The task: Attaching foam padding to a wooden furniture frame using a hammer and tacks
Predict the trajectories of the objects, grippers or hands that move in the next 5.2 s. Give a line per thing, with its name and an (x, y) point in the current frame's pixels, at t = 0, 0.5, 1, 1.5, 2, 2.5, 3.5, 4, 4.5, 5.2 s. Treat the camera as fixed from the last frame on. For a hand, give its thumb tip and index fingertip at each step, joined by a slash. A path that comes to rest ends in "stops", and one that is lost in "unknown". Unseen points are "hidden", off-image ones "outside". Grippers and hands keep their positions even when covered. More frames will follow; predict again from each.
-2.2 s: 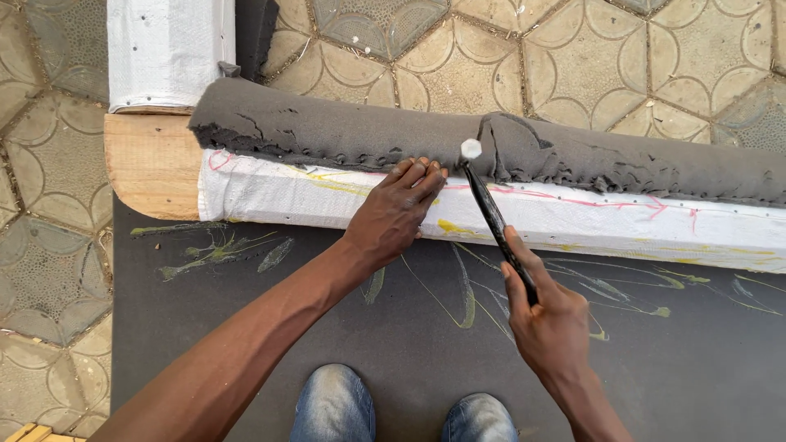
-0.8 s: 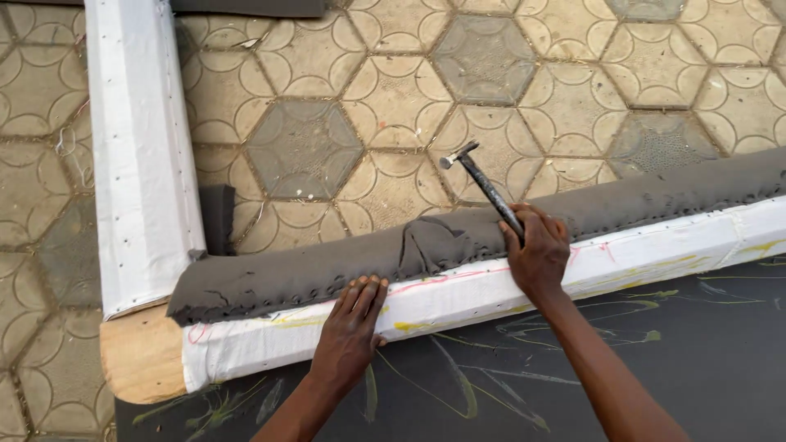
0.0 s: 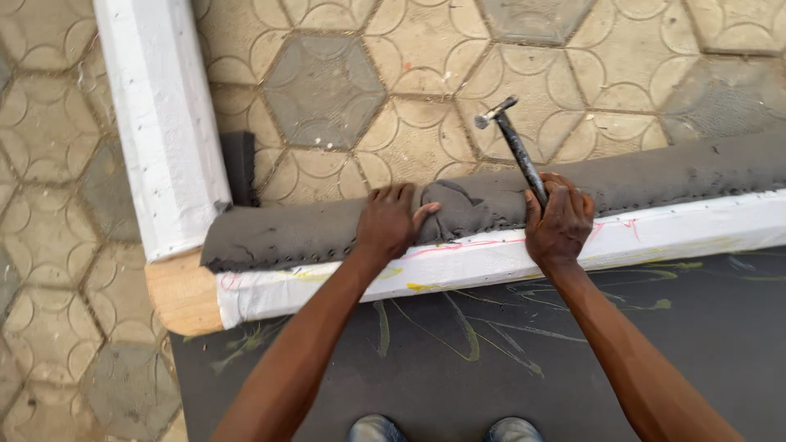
black-handled hammer: (519, 155) (516, 152) (528, 162) (525, 164) (510, 166) (493, 171) outside outside outside outside
left hand: (429, 201)/(404, 174) (432, 208)/(413, 186) (448, 218)/(429, 198) (444, 216)/(421, 195) (432, 215)/(411, 199) (420, 209)/(401, 192) (382, 182)/(357, 158) (375, 239)/(342, 206) (384, 256)/(353, 233) outside
right hand: (522, 190)/(541, 189) (526, 188)/(539, 179) (531, 192)/(549, 190) (527, 191)/(543, 187) (517, 193)/(532, 188) (493, 203)/(511, 201) (509, 9)/outside outside outside outside

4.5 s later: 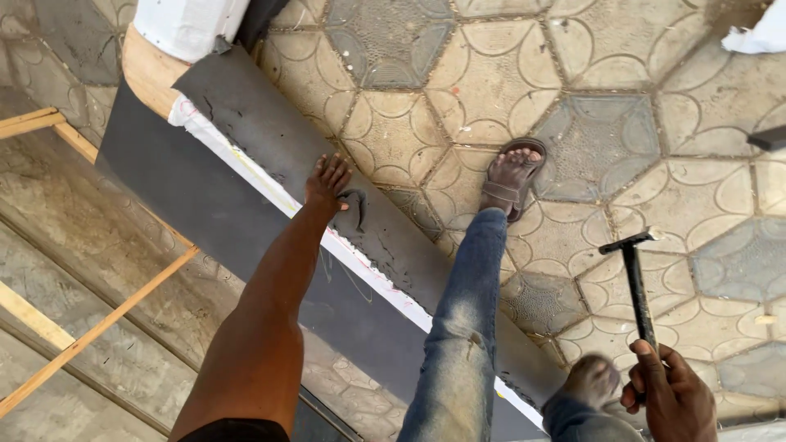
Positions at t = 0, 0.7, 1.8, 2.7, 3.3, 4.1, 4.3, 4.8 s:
black-handled hammer: (640, 301) (676, 364) outside outside stops
left hand: (348, 206)/(349, 169) (604, 326)/(605, 333) (741, 336)/(721, 359) outside outside outside outside outside
right hand: (643, 346)/(632, 361) (730, 439)/outside outside outside outside outside outside outside

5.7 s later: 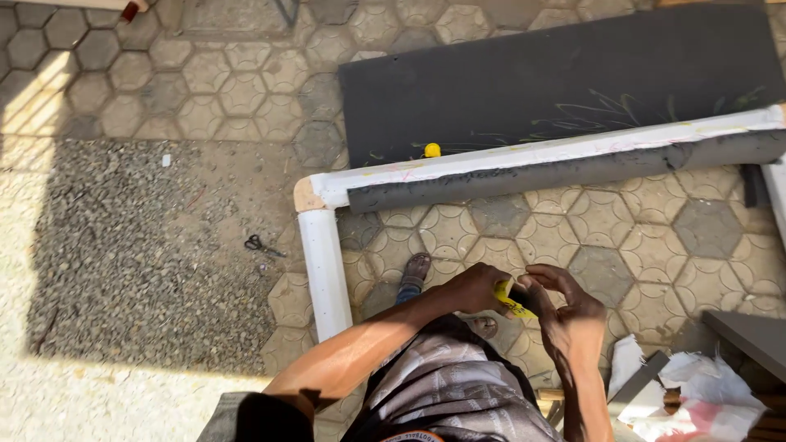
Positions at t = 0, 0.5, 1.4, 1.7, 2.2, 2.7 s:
small yellow cardboard tack box: (518, 296) (508, 296) (551, 316) (553, 311) (560, 317) (578, 321)
left hand: (505, 321)/(502, 298) (497, 322)/(493, 302) (526, 339)/(514, 319) (528, 336)/(524, 318) (535, 341)/(528, 320) (547, 335)/(543, 319)
right hand: (526, 283)/(532, 272) (509, 285)/(513, 268) (568, 292)/(569, 286) (564, 289)/(563, 285) (574, 293)/(576, 286) (587, 289)/(586, 296)

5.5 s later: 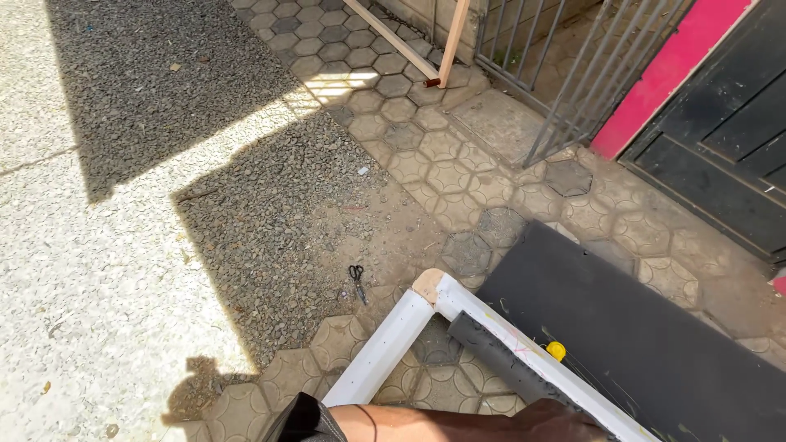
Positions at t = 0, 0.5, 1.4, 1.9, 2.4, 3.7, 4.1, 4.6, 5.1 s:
small yellow cardboard tack box: hidden (572, 425) outside outside outside outside outside outside outside
left hand: outside/(598, 437) (567, 428)/(587, 426) outside outside outside outside outside outside outside

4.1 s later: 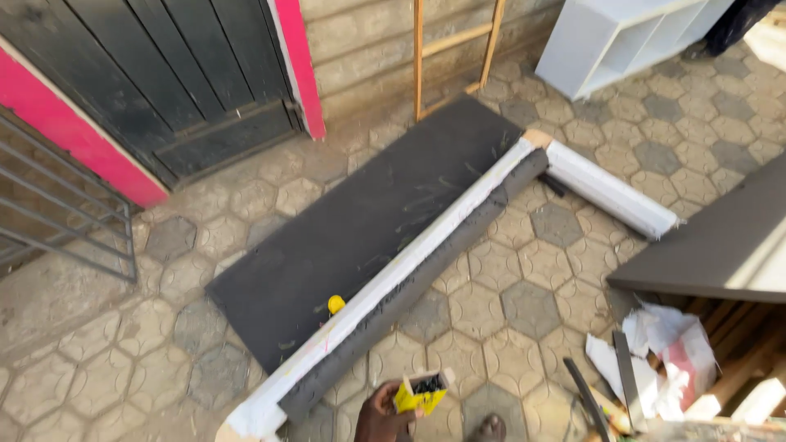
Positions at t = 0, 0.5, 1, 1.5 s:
small yellow cardboard tack box: (421, 392) (469, 408) (484, 404) (521, 401)
left hand: (417, 413)/(408, 387) (456, 437)/(459, 394) (467, 441)/(466, 387) (464, 423)/(457, 367)
right hand: (508, 398)/(473, 375) (461, 431)/(465, 385) (494, 427)/(495, 387) (527, 420)/(532, 383)

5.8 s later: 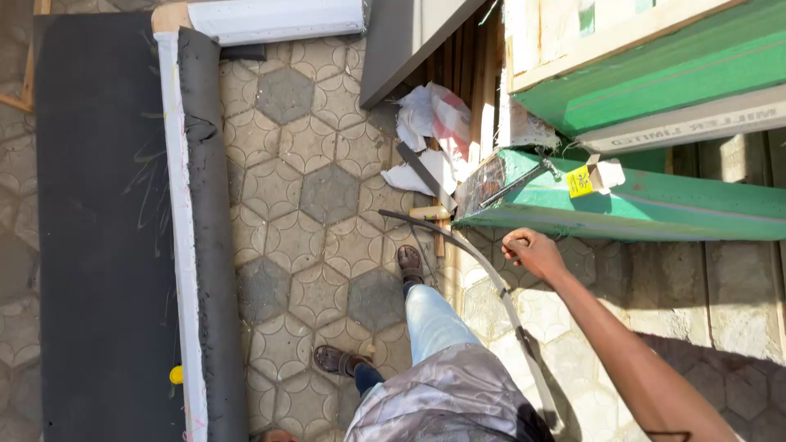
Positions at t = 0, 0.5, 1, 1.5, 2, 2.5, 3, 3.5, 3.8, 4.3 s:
black-handled hammer: (516, 184) (571, 251) (547, 287) (431, 190) (419, 109) outside outside outside stops
right hand: (506, 250)/(506, 249) (552, 245)/(548, 254) (533, 297)/(533, 304) (434, 217)/(442, 221) (424, 126)/(427, 135) outside outside outside stops

